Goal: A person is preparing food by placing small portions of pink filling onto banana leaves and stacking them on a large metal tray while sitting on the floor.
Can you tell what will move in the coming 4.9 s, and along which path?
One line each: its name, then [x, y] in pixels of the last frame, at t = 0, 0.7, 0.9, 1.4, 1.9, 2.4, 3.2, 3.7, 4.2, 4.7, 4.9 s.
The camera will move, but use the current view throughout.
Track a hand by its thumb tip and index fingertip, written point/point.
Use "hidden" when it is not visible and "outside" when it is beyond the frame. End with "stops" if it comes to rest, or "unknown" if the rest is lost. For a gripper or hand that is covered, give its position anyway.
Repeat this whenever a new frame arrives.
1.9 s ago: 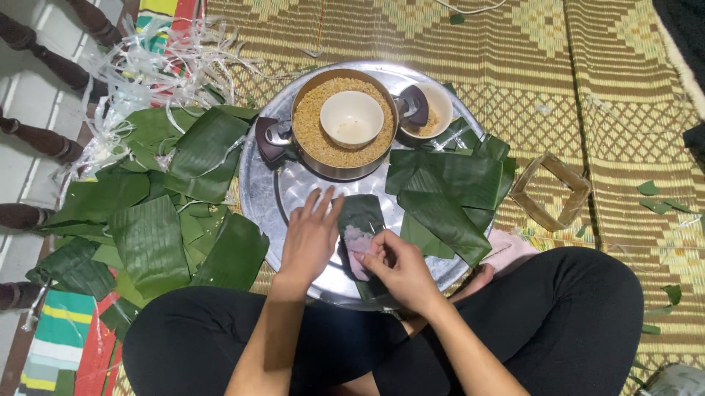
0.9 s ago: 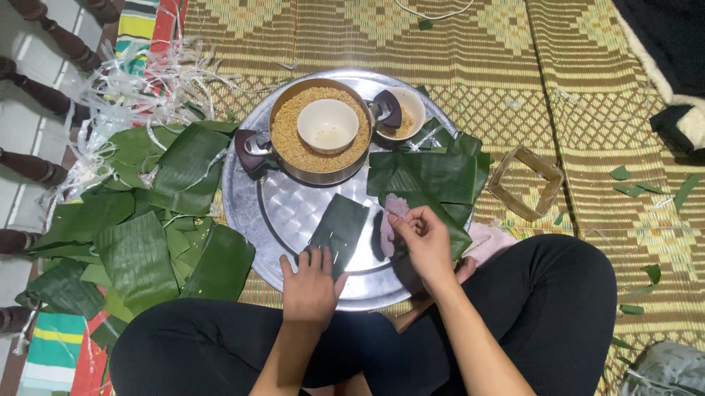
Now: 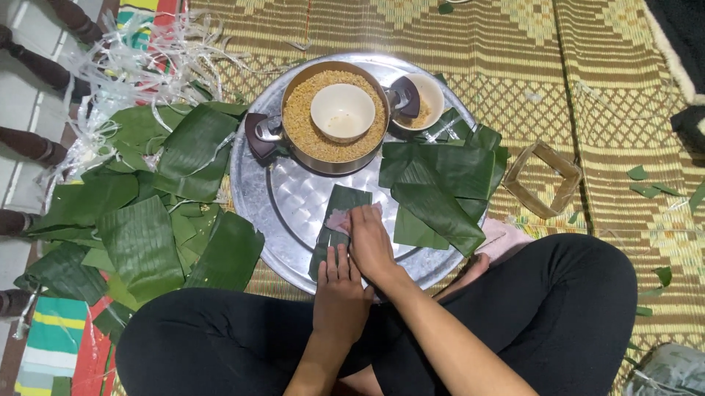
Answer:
small pink cloth: [344, 220] [356, 222] [363, 205] [356, 224] [344, 231] [357, 198] [357, 203] [365, 196] [362, 208] [365, 226] [367, 203]
right hand: [350, 225]/[352, 219] [361, 229]/[367, 225] [372, 214]/[373, 206] [368, 228]/[369, 220] [353, 242]/[356, 225] [362, 206]/[368, 202] [360, 211]/[367, 206] [362, 202]/[366, 200] [370, 218]/[370, 212] [368, 236]/[372, 230] [374, 218]/[377, 213]

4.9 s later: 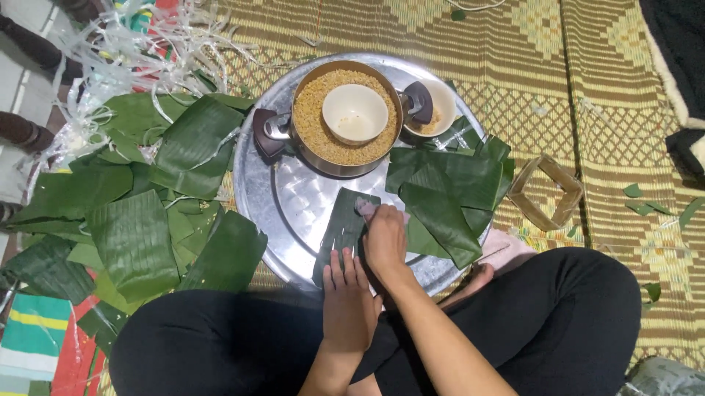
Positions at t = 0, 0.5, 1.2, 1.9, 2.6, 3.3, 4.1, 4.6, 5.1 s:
small pink cloth: [368, 210] [354, 229] [348, 217] [341, 218] [334, 218] [337, 217] [338, 197] [333, 224] [339, 206]
right hand: [375, 226]/[378, 220] [366, 242]/[368, 240] [359, 231]/[359, 224] [349, 224]/[355, 224] [343, 224]/[344, 217] [347, 225]/[350, 220] [343, 204]/[351, 201] [341, 234]/[346, 230] [341, 214]/[350, 212]

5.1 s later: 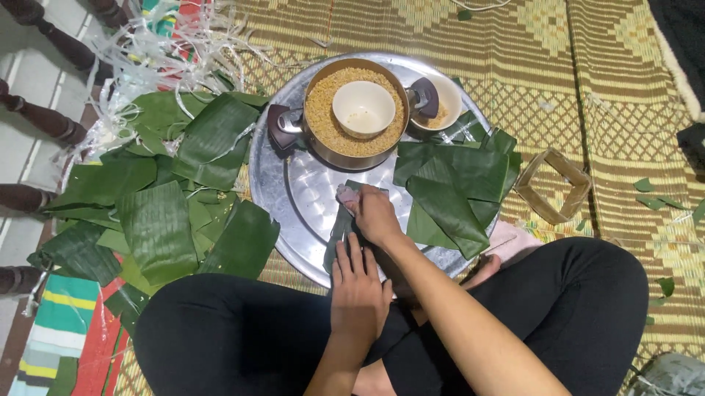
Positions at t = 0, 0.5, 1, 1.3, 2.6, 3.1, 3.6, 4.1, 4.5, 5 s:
small pink cloth: [349, 197] [342, 224] [334, 223] [340, 198] [359, 182] [355, 194] [390, 255] [449, 265] [442, 263] [421, 248]
dark green rectangular banana leaf piece: [347, 225] [347, 225] [347, 225] [347, 225] [347, 225] [347, 225] [355, 230] [373, 252] [343, 228] [346, 235]
left hand: [388, 282]/[364, 248] [384, 289]/[358, 250] [383, 288]/[359, 249] [385, 288]/[356, 256] [384, 286]/[355, 254] [380, 286]/[353, 254] [377, 287]/[365, 268] [366, 233]/[377, 210] [332, 243]/[311, 223] [360, 286]/[338, 254]
right hand: [351, 204]/[360, 203] [351, 233]/[353, 225] [341, 230]/[347, 225] [346, 208]/[350, 200] [360, 192]/[369, 191] [364, 202]/[367, 199] [416, 232]/[393, 224] [457, 251]/[442, 234] [446, 251]/[434, 239] [431, 239]/[426, 228]

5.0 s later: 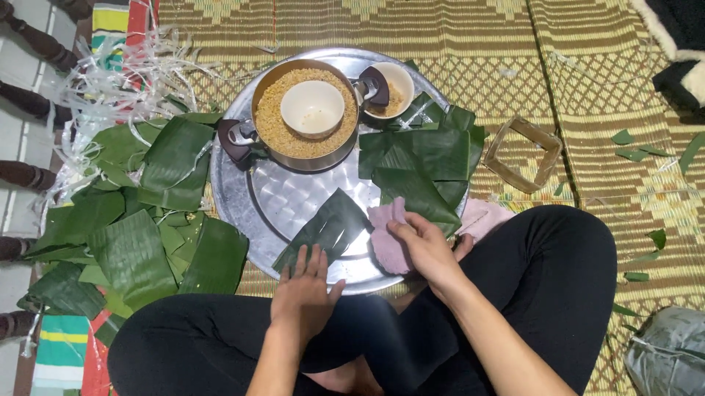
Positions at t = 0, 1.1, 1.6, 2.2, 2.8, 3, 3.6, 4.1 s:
small pink cloth: [389, 235] [323, 230] [399, 253] [430, 267] [420, 263] [421, 261] [407, 265] [408, 265]
dark green rectangular banana leaf piece: [325, 232] [331, 226] [323, 200] [423, 204] stops
broad ribbed green banana leaf piece: [132, 260] [132, 260] [132, 260] [132, 260] [118, 260] [72, 239] outside outside
long split olive-green banana leaf piece: hidden hidden hidden hidden [79, 280] [79, 280] [79, 280] [34, 254]
left hand: [343, 281]/[319, 253] [350, 284]/[319, 259] [320, 258]/[311, 235] [410, 208]/[396, 184] [127, 291]/[100, 307] [71, 271]/[64, 273] [158, 268]/[109, 260] [73, 276]/[36, 273]
right hand: [394, 225]/[394, 214] [331, 235]/[328, 232] [404, 247]/[403, 244] [441, 259]/[433, 256] [431, 257]/[427, 253] [431, 254]/[428, 251] [417, 258]/[413, 254] [417, 259]/[415, 255]

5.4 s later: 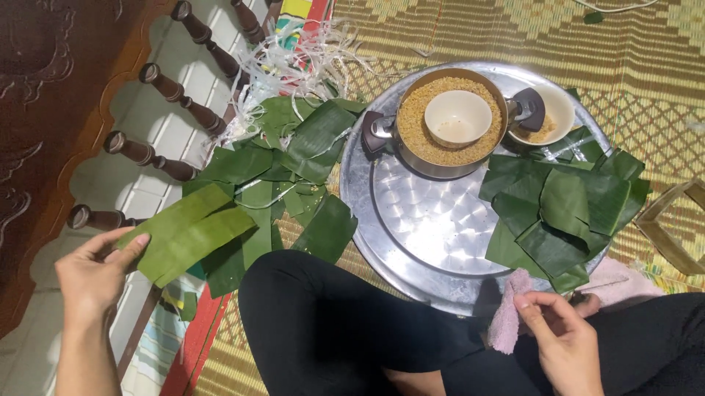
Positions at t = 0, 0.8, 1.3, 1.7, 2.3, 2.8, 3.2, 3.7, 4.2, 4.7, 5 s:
small pink cloth: [509, 311] [512, 318] [510, 321] [510, 320] [508, 320] [516, 318] [522, 319] [455, 247] [452, 214] [457, 245] [465, 214]
long split olive-green banana leaf piece: [187, 234] [236, 271] stops
light green rectangular banana leaf piece: hidden [261, 196] [261, 196] [262, 199] [208, 194] [317, 175] [451, 259] stops
left hand: [141, 241]/[131, 231] [282, 228]/[274, 207] [294, 220]/[278, 199] [282, 231]/[274, 224] [140, 202]/[141, 199] [315, 197]/[300, 170] [455, 300]/[441, 293] [491, 330]/[466, 289] [490, 328]/[464, 289] [491, 333]/[472, 287] [491, 334]/[469, 293]
right hand: [523, 309]/[520, 303] [527, 319]/[523, 311] [521, 319]/[519, 315] [517, 319]/[519, 316] [518, 320]/[516, 315] [528, 316]/[526, 312] [532, 315]/[530, 313] [466, 262]/[460, 248] [458, 221]/[460, 212] [467, 256]/[468, 248] [474, 223]/[475, 219]

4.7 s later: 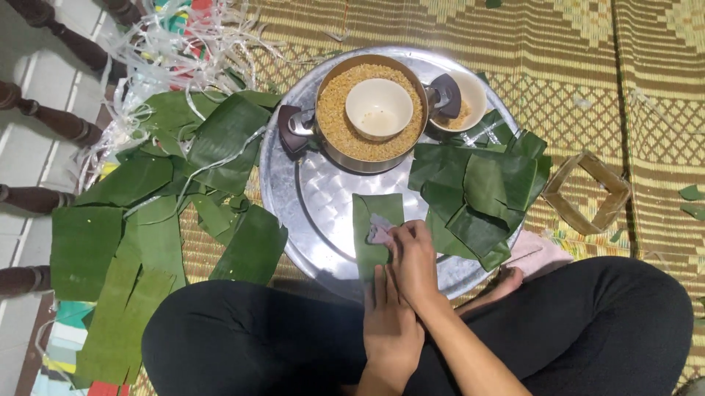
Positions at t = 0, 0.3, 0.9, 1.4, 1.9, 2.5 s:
small pink cloth: [380, 231] [384, 199] [391, 190] [398, 204] [408, 201] [397, 188]
right hand: [391, 240]/[390, 232] [393, 206]/[394, 202] [400, 201]/[403, 201] [402, 218]/[406, 218] [410, 208]/[415, 208] [400, 199]/[404, 202]

